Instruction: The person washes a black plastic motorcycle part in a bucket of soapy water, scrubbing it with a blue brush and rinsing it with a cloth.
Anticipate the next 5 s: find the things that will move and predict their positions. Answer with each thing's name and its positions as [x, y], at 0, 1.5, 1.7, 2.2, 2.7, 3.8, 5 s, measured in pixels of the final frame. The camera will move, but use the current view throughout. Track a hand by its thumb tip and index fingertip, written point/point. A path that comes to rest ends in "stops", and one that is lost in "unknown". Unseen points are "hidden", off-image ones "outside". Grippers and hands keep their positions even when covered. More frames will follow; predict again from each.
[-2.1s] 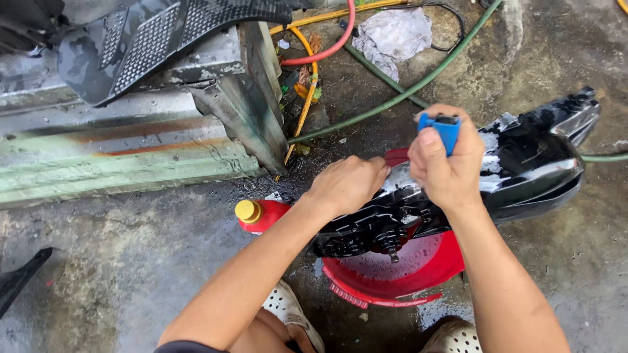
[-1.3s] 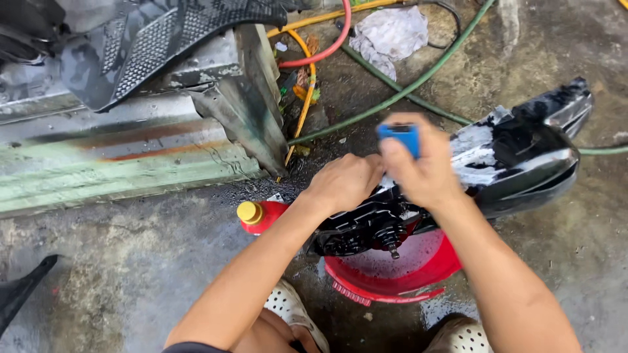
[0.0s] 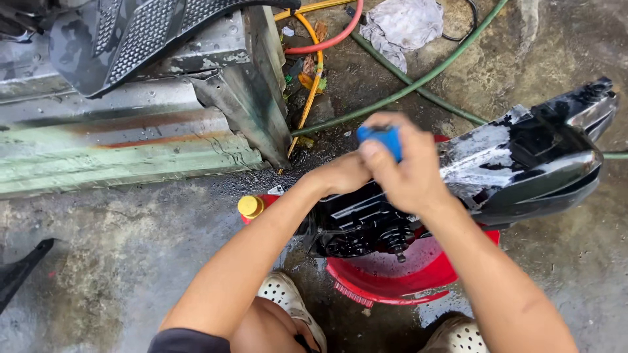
blue-handled brush: [383, 145] [412, 132] [436, 125] [435, 123] [421, 131] [423, 127] [436, 117]
left hand: [378, 164]/[382, 164] [383, 156]/[380, 175] [383, 158]/[378, 177] [383, 158]/[382, 172] stops
right hand: [400, 127]/[390, 117] [402, 121]/[398, 111] [424, 116]/[418, 103] [423, 114]/[414, 104] [407, 126]/[400, 118] [411, 118]/[404, 110] [438, 95]/[416, 114]

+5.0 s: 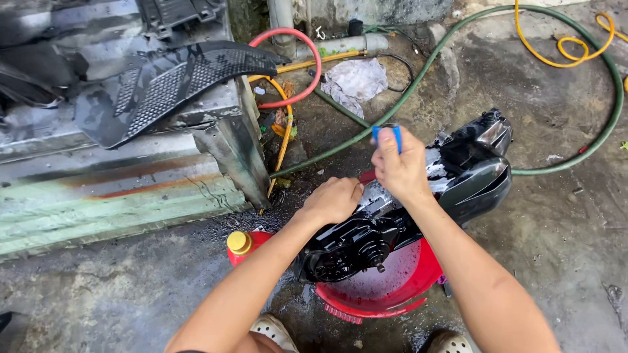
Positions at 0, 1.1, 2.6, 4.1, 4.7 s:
blue-handled brush: [388, 145] [413, 151] [410, 142] [520, 212] [501, 211]
left hand: [358, 184]/[356, 195] [356, 185]/[354, 195] [358, 185]/[357, 192] [411, 211]/[373, 182] [406, 208]/[372, 182]
right hand: [386, 128]/[373, 144] [424, 127]/[403, 140] [420, 118]/[398, 132] [541, 176]/[534, 186] [524, 174]/[507, 181]

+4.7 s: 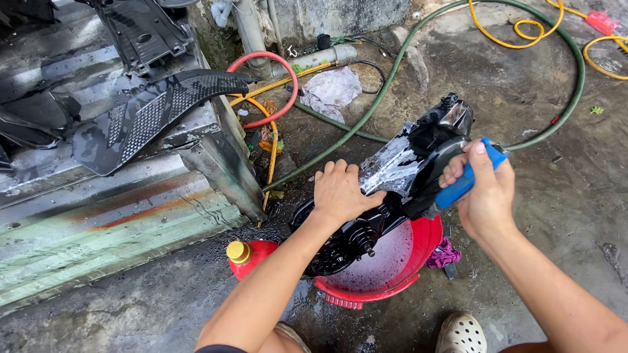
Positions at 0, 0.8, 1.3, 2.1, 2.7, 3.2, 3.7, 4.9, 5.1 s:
black plastic motorcycle part: [387, 191] [388, 192] [388, 190] [389, 192] [389, 193] [396, 193] [390, 193] [397, 186] [398, 183]
blue-handled brush: [464, 179] [430, 154] [395, 147] [405, 157] [399, 156] [344, 172] [478, 186] [477, 208] [478, 206]
left hand: [386, 194]/[353, 176] [366, 178]/[360, 170] [365, 177]/[363, 169] [359, 174]/[369, 172] [359, 175]/[371, 174] [360, 184]/[367, 185] [377, 190]/[359, 167] [428, 218]/[401, 153] [429, 212]/[401, 152]
right hand: [475, 143]/[464, 152] [423, 131]/[420, 136] [383, 127]/[378, 137] [395, 144]/[388, 157] [399, 137]/[389, 159] [331, 166]/[340, 188] [518, 155]/[499, 166] [523, 193]/[504, 198] [525, 192]/[506, 198]

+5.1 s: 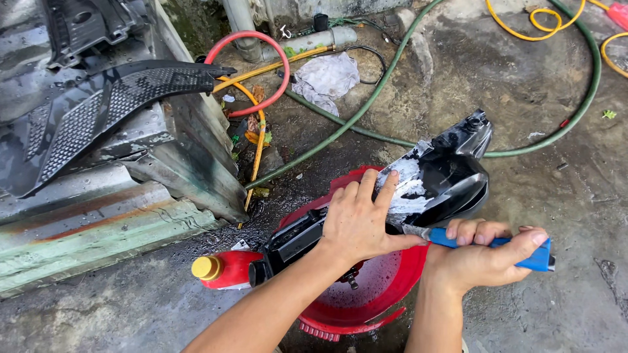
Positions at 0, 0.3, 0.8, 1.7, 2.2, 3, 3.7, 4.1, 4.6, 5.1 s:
blue-handled brush: [480, 245] [478, 245] [474, 231] [467, 233] [465, 240] [466, 240] [457, 228] [450, 220] [457, 226] [455, 224]
left hand: [422, 244]/[394, 169] [421, 245]/[392, 171] [420, 246]/[394, 170] [415, 259]/[401, 186] [416, 261]/[400, 185] [417, 260]/[401, 186] [409, 249]/[397, 181] [407, 243]/[394, 179] stops
right hand: [540, 237]/[514, 238] [535, 233]/[509, 236] [521, 208]/[496, 223] [501, 206]/[489, 217] [502, 217]/[489, 222] [504, 219]/[490, 223] [488, 204]/[474, 211] [470, 194]/[459, 200] [487, 203]/[472, 208] [486, 200]/[473, 206]

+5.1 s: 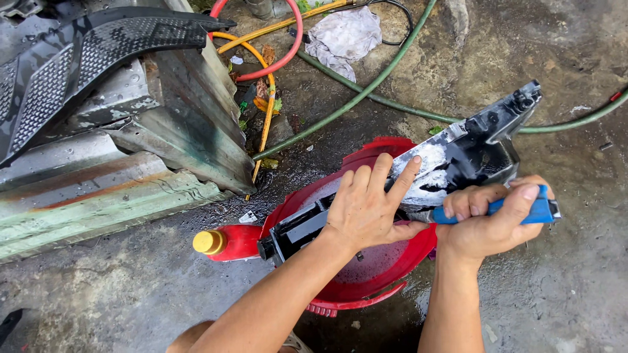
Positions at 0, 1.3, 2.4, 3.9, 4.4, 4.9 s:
blue-handled brush: [486, 213] [494, 221] [494, 224] [500, 219] [532, 218] [506, 217]
left hand: [425, 225]/[417, 156] [423, 231]/[413, 156] [411, 227]/[400, 154] [395, 217]/[401, 156] stops
right hand: [530, 187]/[511, 192] [580, 214]/[530, 213] [575, 215]/[521, 213] [586, 212]/[537, 208] outside/[574, 207] [595, 203]/[543, 202]

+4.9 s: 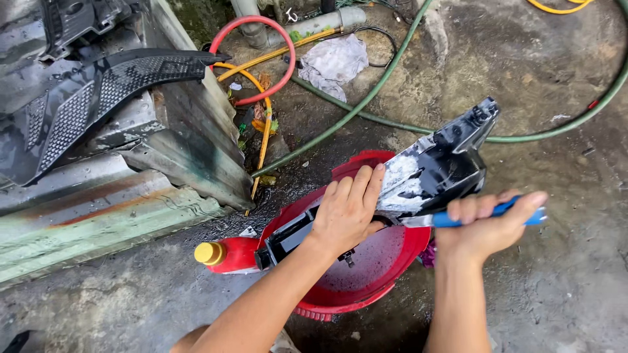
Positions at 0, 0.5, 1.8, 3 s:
black plastic motorcycle part: [387, 196] [386, 195] [383, 210] [394, 203]
blue-handled brush: [471, 216] [507, 204] [437, 248] [441, 251]
left hand: [382, 225]/[380, 166] [380, 224]/[379, 166] [426, 242]/[407, 164] [430, 239]/[410, 161]
right hand: [542, 199]/[502, 201] [593, 201]/[552, 194] [428, 254]/[446, 241] [432, 250]/[439, 240]

